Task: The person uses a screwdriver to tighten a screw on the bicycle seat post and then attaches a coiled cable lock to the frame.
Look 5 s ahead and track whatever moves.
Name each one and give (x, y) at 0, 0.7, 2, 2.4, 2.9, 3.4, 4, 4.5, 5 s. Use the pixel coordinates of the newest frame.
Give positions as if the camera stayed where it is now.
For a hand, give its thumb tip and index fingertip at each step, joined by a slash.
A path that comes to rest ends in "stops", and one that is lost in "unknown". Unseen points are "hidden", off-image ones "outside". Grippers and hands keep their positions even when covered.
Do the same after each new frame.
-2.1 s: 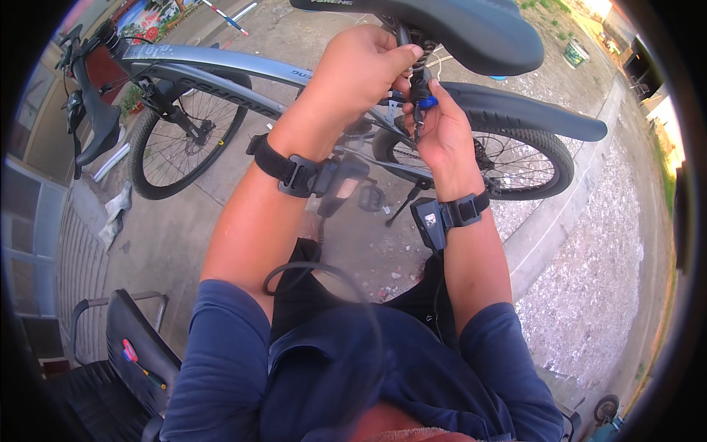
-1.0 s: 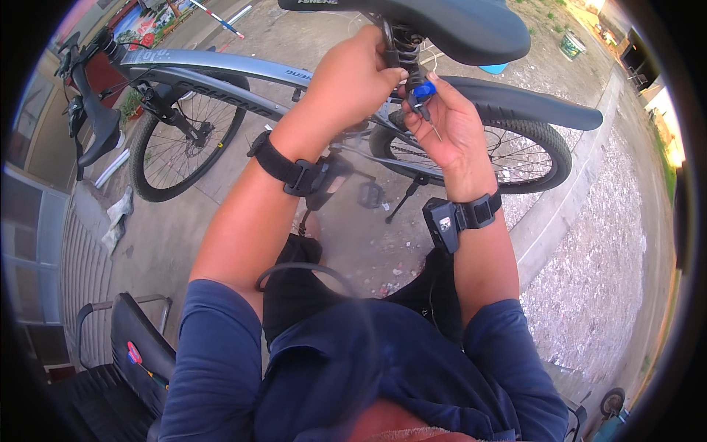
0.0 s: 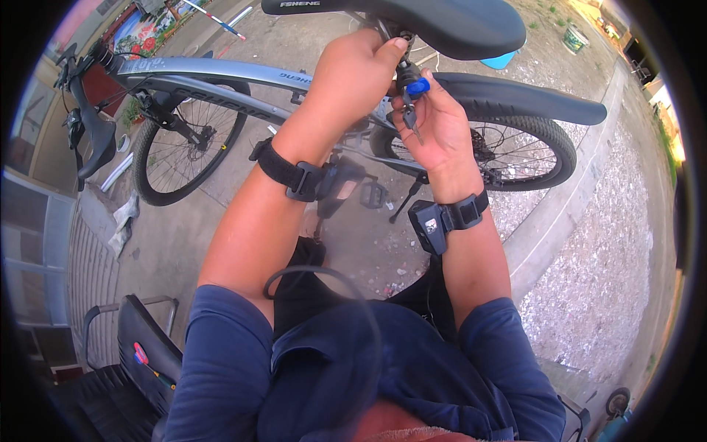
black coiled cable lock: (402, 53) (384, 39) (382, 33) (379, 40) (380, 36) (367, 38) (372, 41) stops
small bunch of keys: (410, 117) (435, 100) (465, 76) (457, 68) (449, 61) (450, 52) (463, 65) (520, 101) hidden
left hand: (407, 44)/(389, 68) (368, 70)/(365, 72) (402, 59)/(386, 27) (395, 70)/(347, 18) (384, 60)/(363, 13) (381, 57)/(375, 15) (381, 64)/(377, 25) (375, 73)/(345, 28) (296, 178)/(294, 157)
right hand: (429, 70)/(409, 71) (463, 80)/(434, 71) (430, 64)/(446, 60) (440, 44)/(440, 34) (462, 37)/(446, 33) (452, 49)/(449, 55) (456, 49)/(452, 56) (519, 83)/(510, 66) (396, 64)/(413, 39)

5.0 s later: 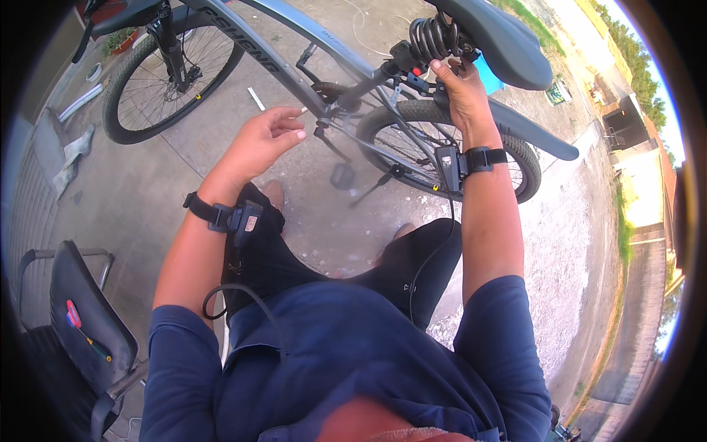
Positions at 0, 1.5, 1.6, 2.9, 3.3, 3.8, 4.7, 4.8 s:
small bunch of keys: hidden (414, 153) (403, 163) (115, 307) hidden hidden hidden hidden
left hand: (304, 134)/(302, 113) (275, 162)/(279, 151) (280, 161)/(288, 156) (117, 298)/(123, 296) (83, 319)/(87, 319) (112, 275)/(108, 275) (174, 191)/(170, 183) (172, 188)/(169, 181)
right hand: (435, 64)/(448, 50) (407, 125)/(404, 125) (387, 141)/(383, 139) (287, 229)/(263, 208) (297, 215)/(279, 191) (521, 72)/(547, 40) (507, 63)/(534, 45) (507, 61)/(534, 43)

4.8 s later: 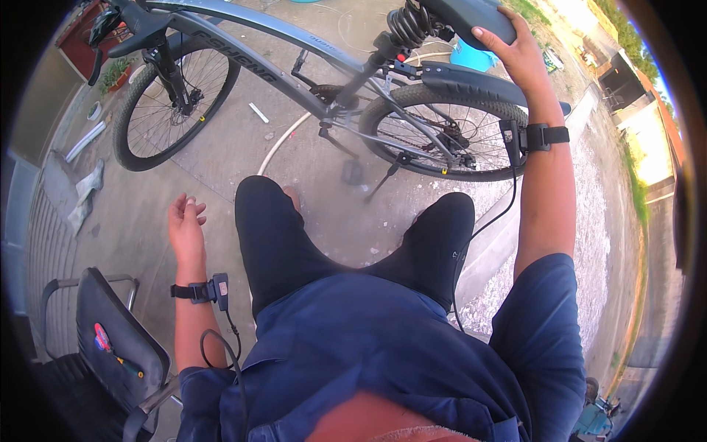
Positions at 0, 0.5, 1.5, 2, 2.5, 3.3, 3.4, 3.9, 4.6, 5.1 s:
left hand: (190, 201)/(186, 195) (193, 193)/(189, 187) (209, 202)/(204, 196) (219, 207)/(213, 202) (218, 200)/(213, 194) (392, 77)/(398, 85) (394, 74)/(398, 82) (379, 82)/(380, 92) (137, 285)/(144, 283) (142, 354)/(136, 360)
right hand: (477, 30)/(500, 10) (481, 32)/(506, 11) (430, 96)/(433, 58) (435, 87)/(433, 67) (432, 93)/(432, 63) (539, 147)/(560, 137) (539, 150)/(559, 141) (517, 139)/(536, 119) (435, 86)/(432, 59) (451, 74)/(444, 53)

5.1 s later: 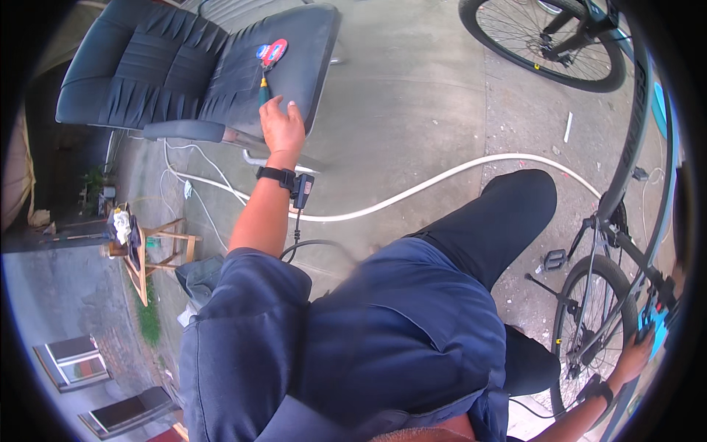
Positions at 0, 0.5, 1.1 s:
green and yellow screwdriver: (264, 88) (266, 84) (342, 101)
left hand: (291, 103)/(279, 98) (267, 96)/(262, 97) (349, 110)/(353, 104)

